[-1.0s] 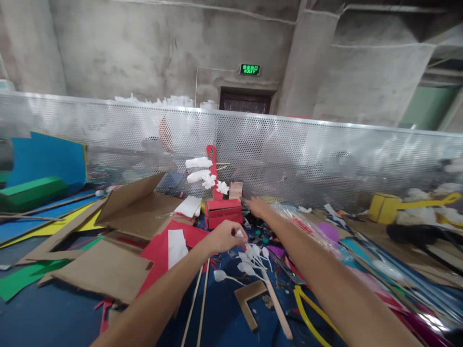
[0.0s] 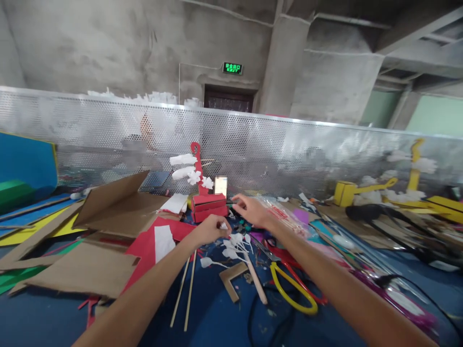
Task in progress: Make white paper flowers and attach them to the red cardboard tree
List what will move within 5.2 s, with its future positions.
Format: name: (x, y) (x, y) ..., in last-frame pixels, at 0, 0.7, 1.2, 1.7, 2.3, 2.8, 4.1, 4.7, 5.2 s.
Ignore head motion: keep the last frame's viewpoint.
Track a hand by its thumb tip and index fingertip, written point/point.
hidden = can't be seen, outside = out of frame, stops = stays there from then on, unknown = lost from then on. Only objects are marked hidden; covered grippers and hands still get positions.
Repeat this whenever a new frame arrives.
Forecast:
white paper flower: (224, 227) (228, 227) (228, 227) (234, 231) (232, 226) (231, 223) (234, 225) (230, 223) (231, 222)
left hand: (230, 233)/(231, 233) (236, 234)/(235, 233) (238, 233)/(234, 231) (231, 246)/(228, 242) (235, 238)/(227, 238) (238, 231)/(238, 230) (234, 249)/(232, 246) (235, 241)/(231, 239) (238, 230)/(231, 231)
right hand: (235, 207)/(232, 202) (236, 236)/(236, 231) (237, 234)/(235, 233) (243, 234)/(241, 232) (241, 229)/(239, 227) stops

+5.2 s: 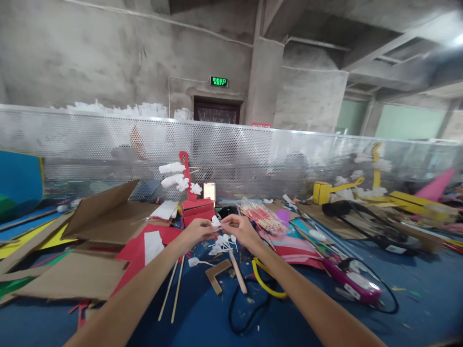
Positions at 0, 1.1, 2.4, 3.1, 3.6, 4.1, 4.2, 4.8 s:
left hand: (221, 228)/(216, 230) (218, 233)/(214, 224) (214, 252)/(217, 249) (218, 238)/(215, 239) (214, 242)/(214, 236) (219, 242)/(220, 233) (220, 242)/(219, 234) (217, 231)/(214, 224)

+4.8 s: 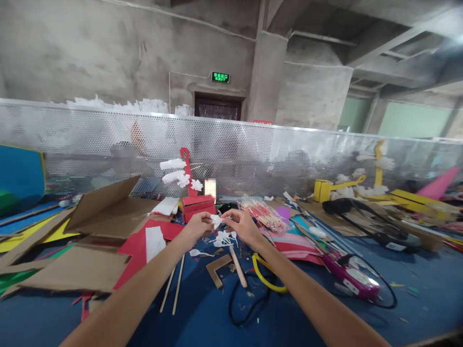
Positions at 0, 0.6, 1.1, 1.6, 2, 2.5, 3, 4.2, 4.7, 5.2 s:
white paper flower: (216, 221) (216, 223) (219, 220) (222, 219) (222, 219) (221, 222) (217, 235) (223, 230) (221, 231) (218, 239)
left hand: (218, 227)/(215, 220) (218, 230)/(217, 221) (218, 231)/(219, 221) (222, 238)/(224, 237) (223, 237)/(221, 238) (222, 235)/(217, 235) (216, 223)/(216, 220) (215, 252)/(216, 243) (210, 244)/(215, 244) (214, 229)/(216, 229)
right hand: (223, 220)/(222, 219) (223, 223)/(221, 222) (227, 220)/(225, 220) (229, 219)/(227, 219) (229, 220)/(227, 219) (228, 222)/(225, 220) (225, 233)/(221, 217) (229, 228)/(227, 226) (228, 228)/(226, 226) (224, 236)/(223, 231)

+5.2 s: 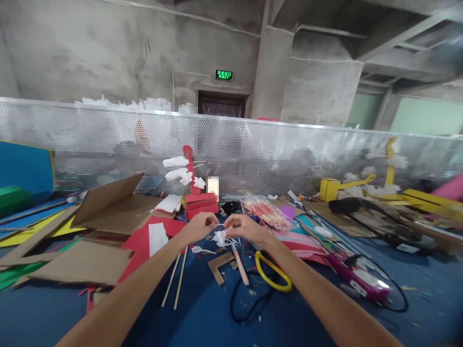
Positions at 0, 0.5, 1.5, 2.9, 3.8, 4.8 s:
white paper flower: (220, 236) (220, 235) (226, 224) (222, 237) (224, 235) (230, 230)
left hand: (216, 226)/(218, 227) (223, 222)/(225, 222) (218, 221)/(219, 222) (217, 224)/(217, 226) (222, 228)/(225, 229) (218, 236)/(222, 234)
right hand: (227, 234)/(226, 229) (226, 232)/(225, 221) (233, 222)/(233, 220) (229, 232)/(226, 231) (229, 230)/(227, 228) (235, 223)/(235, 222)

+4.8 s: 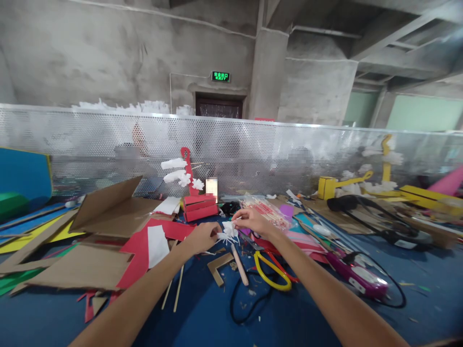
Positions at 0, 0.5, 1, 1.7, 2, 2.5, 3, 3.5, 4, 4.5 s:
white paper flower: (229, 230) (225, 233) (220, 240) (223, 233) (223, 233) (228, 231) (229, 235) (228, 238) (227, 239) (224, 240)
left hand: (217, 237)/(221, 235) (216, 228)/(215, 228) (217, 221)/(216, 222) (219, 226)/(222, 227) (220, 226)/(223, 228) (218, 240)/(222, 233) (221, 240)/(224, 234) (219, 238)/(221, 233) (220, 235)/(220, 234) (221, 218)/(219, 220)
right hand: (234, 223)/(233, 222) (231, 226)/(229, 227) (226, 234)/(224, 233) (226, 226)/(225, 226) (226, 226)/(224, 223) (231, 223)/(230, 224) (232, 226)/(231, 228) (230, 231)/(228, 230) (230, 232)/(228, 231) (227, 233)/(224, 230)

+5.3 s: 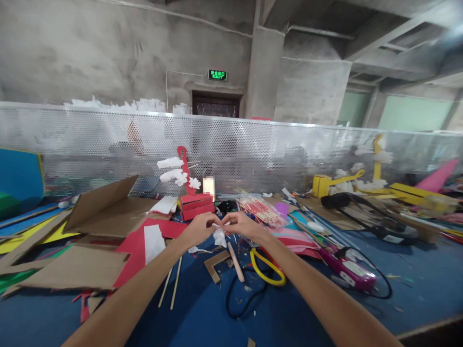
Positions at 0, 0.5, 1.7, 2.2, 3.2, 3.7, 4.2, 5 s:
white paper flower: (219, 236) (225, 222) (215, 218) (215, 218) (219, 226) (219, 233) (220, 234) (225, 219)
left hand: (217, 228)/(222, 227) (220, 227)/(223, 210) (223, 218)/(220, 217) (225, 220)/(221, 217) (212, 231)/(214, 230) (218, 221)/(220, 222) (217, 226)/(222, 227) (214, 229)/(219, 222)
right hand: (223, 230)/(221, 227) (230, 219)/(227, 215) (224, 221)/(222, 217) (224, 220)/(222, 218) (226, 224)/(224, 222) (225, 229)/(221, 227) (224, 229)/(221, 226) (231, 214)/(230, 214)

